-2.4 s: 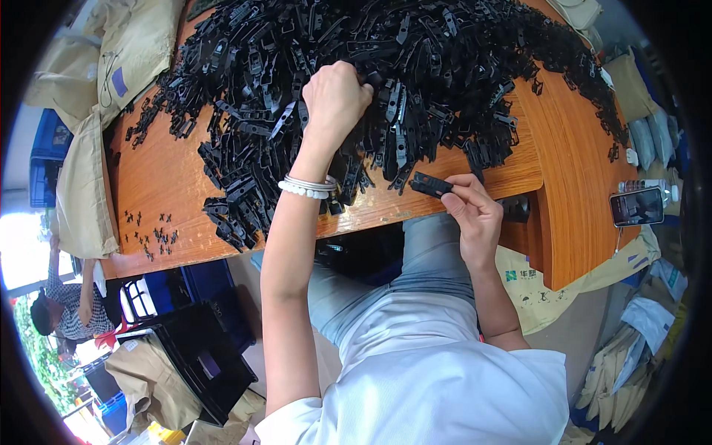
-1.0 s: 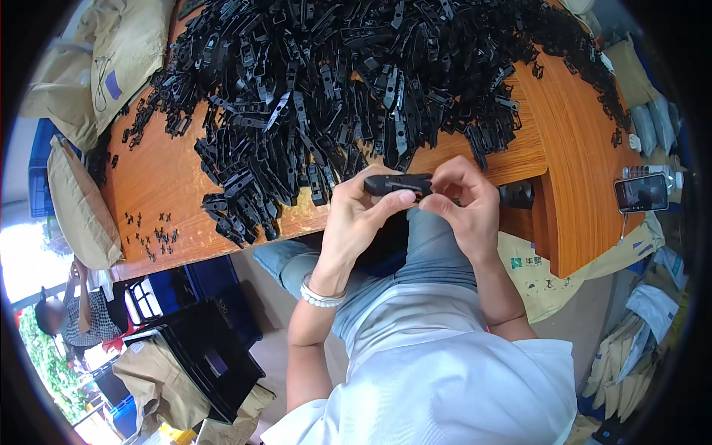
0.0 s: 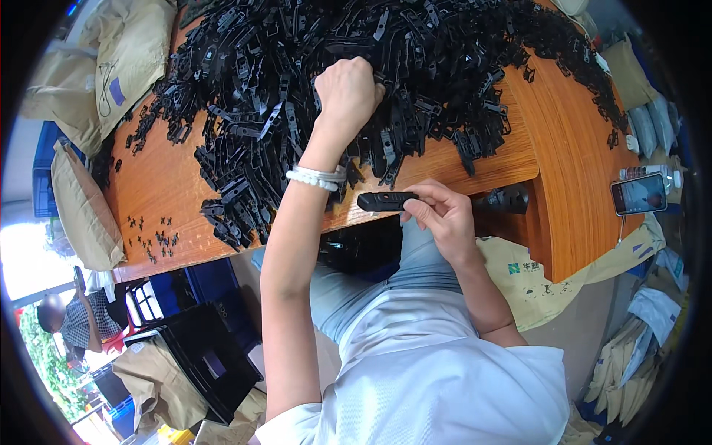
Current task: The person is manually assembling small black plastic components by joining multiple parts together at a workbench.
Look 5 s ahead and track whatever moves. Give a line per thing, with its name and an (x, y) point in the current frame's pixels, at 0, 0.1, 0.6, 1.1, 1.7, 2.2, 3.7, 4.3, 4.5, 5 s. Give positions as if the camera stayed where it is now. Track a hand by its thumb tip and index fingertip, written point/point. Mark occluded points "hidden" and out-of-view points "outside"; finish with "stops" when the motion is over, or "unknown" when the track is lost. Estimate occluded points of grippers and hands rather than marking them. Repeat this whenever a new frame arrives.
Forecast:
black plastic clip assembly: (387, 201) (386, 198) (383, 187) (378, 203) (386, 216) hidden hidden hidden hidden hidden
black plastic lever piece: hidden (374, 78) (348, 134) (368, 186) (379, 208) hidden hidden hidden hidden hidden
black plastic clip assembly: hidden hidden hidden hidden hidden hidden (397, 199) (475, 183) (469, 182) (432, 198)
black plastic clip piece: hidden hidden hidden hidden hidden hidden (417, 164) (424, 158) (427, 172) (425, 198)
left hand: (378, 83)/(361, 81) (369, 85)/(355, 83) (330, 141)/(333, 135) (376, 216)/(369, 182) (379, 233)/(378, 203) (323, 134)/(314, 135) (401, 215)/(392, 179) (419, 178)/(418, 173) (420, 187)/(419, 183) (412, 204)/(419, 200)
right hand: (407, 203)/(402, 192) (405, 201)/(399, 190) (404, 191)/(398, 176) (391, 207)/(394, 175) (399, 222)/(394, 196) (426, 216)/(422, 211) (413, 196)/(413, 187) (489, 188)/(480, 184) (488, 185)/(482, 181) (458, 193)/(451, 199)

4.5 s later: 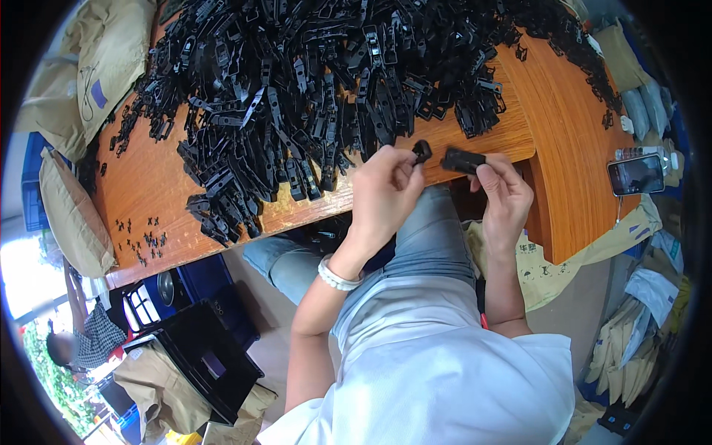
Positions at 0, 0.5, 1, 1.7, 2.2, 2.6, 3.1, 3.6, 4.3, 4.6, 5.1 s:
black plastic clip assembly: (464, 161) (426, 180) (399, 187) (429, 170) (386, 197) (386, 199) (389, 202) hidden hidden hidden hidden
black plastic clip piece: (419, 152) (418, 180) hidden hidden hidden hidden hidden hidden hidden hidden hidden
black plastic lever piece: hidden hidden hidden hidden (391, 152) (380, 179) (381, 194) hidden hidden hidden hidden
left hand: (413, 169)/(412, 165) (406, 187)/(413, 182) (415, 192)/(411, 184) (341, 74)/(341, 66) (388, 157)/(384, 156) (385, 211)/(375, 169) (388, 229)/(379, 190) (251, 130)/(252, 124) (332, 128)/(307, 125) (295, 152)/(284, 153) (189, 199)/(192, 197)
right hand: (485, 164)/(478, 160) (454, 174)/(446, 180) (423, 189)/(422, 173) (452, 170)/(442, 159) (412, 192)/(407, 174) (405, 200)/(407, 167) (404, 198)/(397, 178) (392, 219)/(380, 211) (395, 208)/(386, 200) (332, 130)/(340, 106) (335, 114)/(338, 111)

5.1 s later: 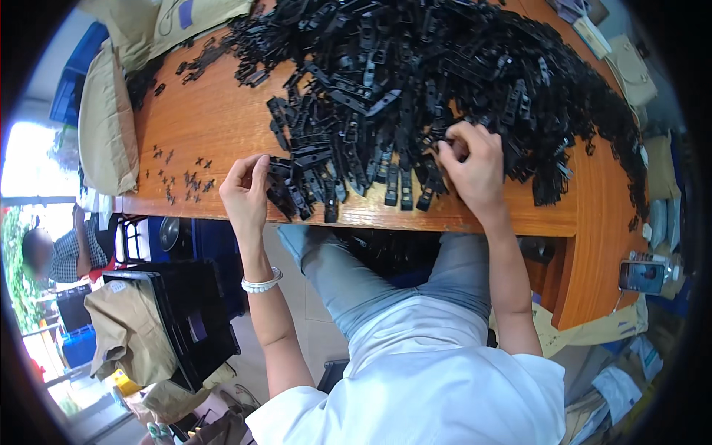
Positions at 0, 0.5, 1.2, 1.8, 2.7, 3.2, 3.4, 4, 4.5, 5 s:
pile of black plastic parts: (423, 89) (423, 89) (413, 98) (411, 104) (386, 88) (411, 88) stops
black plastic clip assembly: hidden hidden hidden hidden hidden hidden hidden (416, 130) (429, 117) (443, 134)
left hand: (265, 158)/(267, 157) (232, 74)/(236, 67) outside (297, 6)/(295, 7) (229, 100)/(240, 98) (276, 116)/(267, 116) (277, 124)/(276, 118) (409, 155)/(405, 146) (414, 102)/(418, 100) (403, 105)/(404, 101)
right hand: (445, 142)/(451, 141) (461, 139)/(461, 145) (427, 227)/(427, 223) (367, 223)/(364, 216) (376, 201)/(374, 193) (403, 172)/(404, 171) (415, 156)/(417, 167) (420, 144)/(414, 145) (445, 112)/(435, 125) (452, 115)/(440, 131)

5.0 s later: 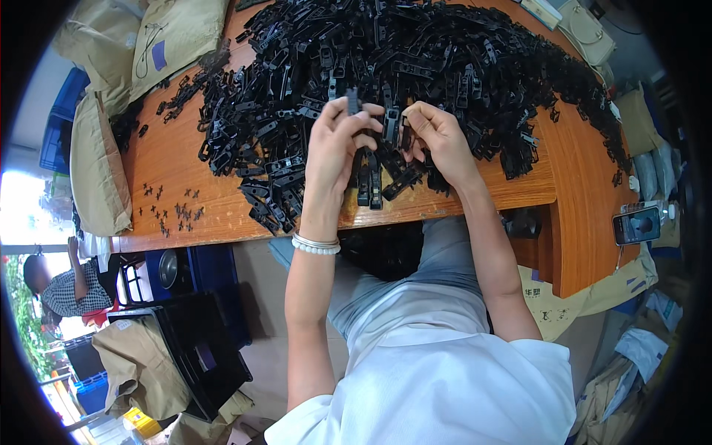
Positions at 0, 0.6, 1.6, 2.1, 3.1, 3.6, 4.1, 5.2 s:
black plastic clip assembly: (403, 128) (426, 114) (401, 176) (419, 206) (409, 214) (427, 202) (414, 219) (398, 225)
left hand: (361, 108)/(361, 105) (380, 112)/(379, 114) (400, 192)/(396, 166) (400, 201)/(406, 195) (417, 212)/(416, 217) (371, 154)/(374, 155) (283, 73)/(273, 74) (391, 240)/(390, 196)
right hand: (407, 109)/(400, 126) (446, 107)/(433, 112) (423, 177)/(415, 168) (436, 218)/(430, 210) (429, 220)/(430, 218) (449, 203)/(435, 197) (435, 214)/(426, 208) (420, 223)/(416, 199)

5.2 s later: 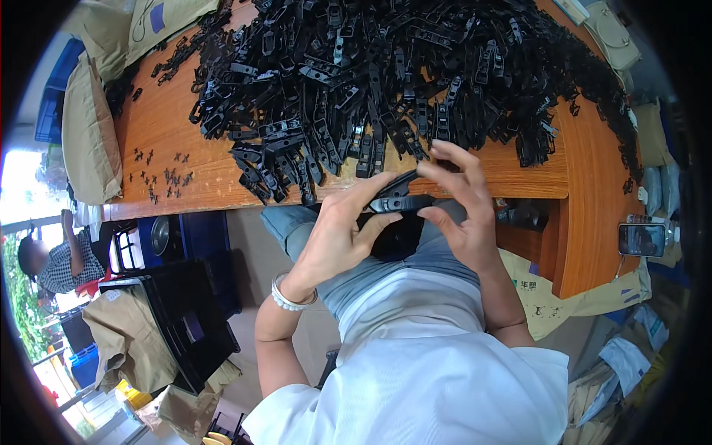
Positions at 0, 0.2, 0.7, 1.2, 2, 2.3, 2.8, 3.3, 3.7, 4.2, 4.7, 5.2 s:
black plastic clip assembly: (400, 204) (399, 208) (412, 202) (415, 209) hidden hidden hidden hidden hidden hidden hidden hidden
black plastic lever piece: (397, 182) (399, 190) (407, 178) (412, 202) hidden hidden hidden hidden hidden hidden hidden hidden
black plastic clip assembly: hidden hidden hidden hidden hidden hidden hidden (324, 164) (380, 186) (416, 197) (413, 176) (387, 173)
left hand: (391, 218)/(393, 171) (389, 221)/(393, 179) (399, 213)/(396, 172) (404, 226)/(409, 188) (364, 220)/(358, 208) (314, 184)/(311, 182) (214, 128)/(205, 117) (315, 172)/(317, 151) (382, 205)/(378, 169) (390, 200)/(389, 173) (334, 133)/(328, 135) (371, 187)/(374, 175)
right hand: (425, 203)/(423, 177) (421, 206)/(418, 175) (427, 200)/(432, 181) (425, 211)/(423, 184) (409, 189)/(403, 185) (375, 111)/(365, 102) (391, 123)/(384, 113) (405, 160)/(402, 155) (409, 181)/(404, 174) (420, 198)/(420, 199) (431, 173)/(426, 169) (418, 169)/(412, 169)

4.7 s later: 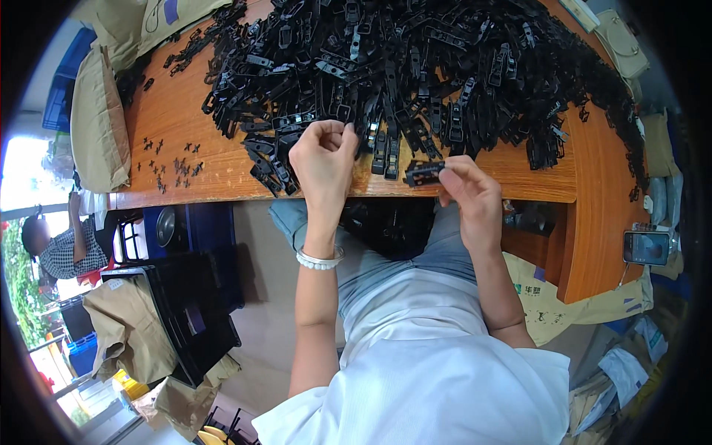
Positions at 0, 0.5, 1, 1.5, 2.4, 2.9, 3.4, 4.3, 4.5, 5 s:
black plastic clip assembly: (425, 174) (399, 170) (382, 174) (407, 169) (398, 196) (404, 204) hidden hidden hidden hidden
black plastic lever piece: hidden hidden hidden hidden (392, 177) (399, 197) hidden hidden hidden hidden
small black plastic frame: hidden hidden hidden hidden hidden hidden hidden (353, 164) (367, 176) (407, 186)
left hand: (348, 128)/(341, 131) (384, 183)/(386, 171) (389, 172)/(394, 178) (350, 117)/(344, 120) (398, 210)/(389, 174) (400, 221)/(400, 193) (228, 129)/(224, 130) (356, 179)/(354, 147) (372, 188)/(366, 161) (411, 197)/(402, 172)
right hand: (443, 172)/(438, 167) (431, 166)/(425, 166) (414, 188)/(415, 179) (429, 178)/(424, 163) (418, 200)/(416, 174) (420, 210)/(413, 188) (418, 223)/(409, 214) (549, 143)/(553, 125) (549, 139)/(551, 125) (532, 106)/(531, 96)

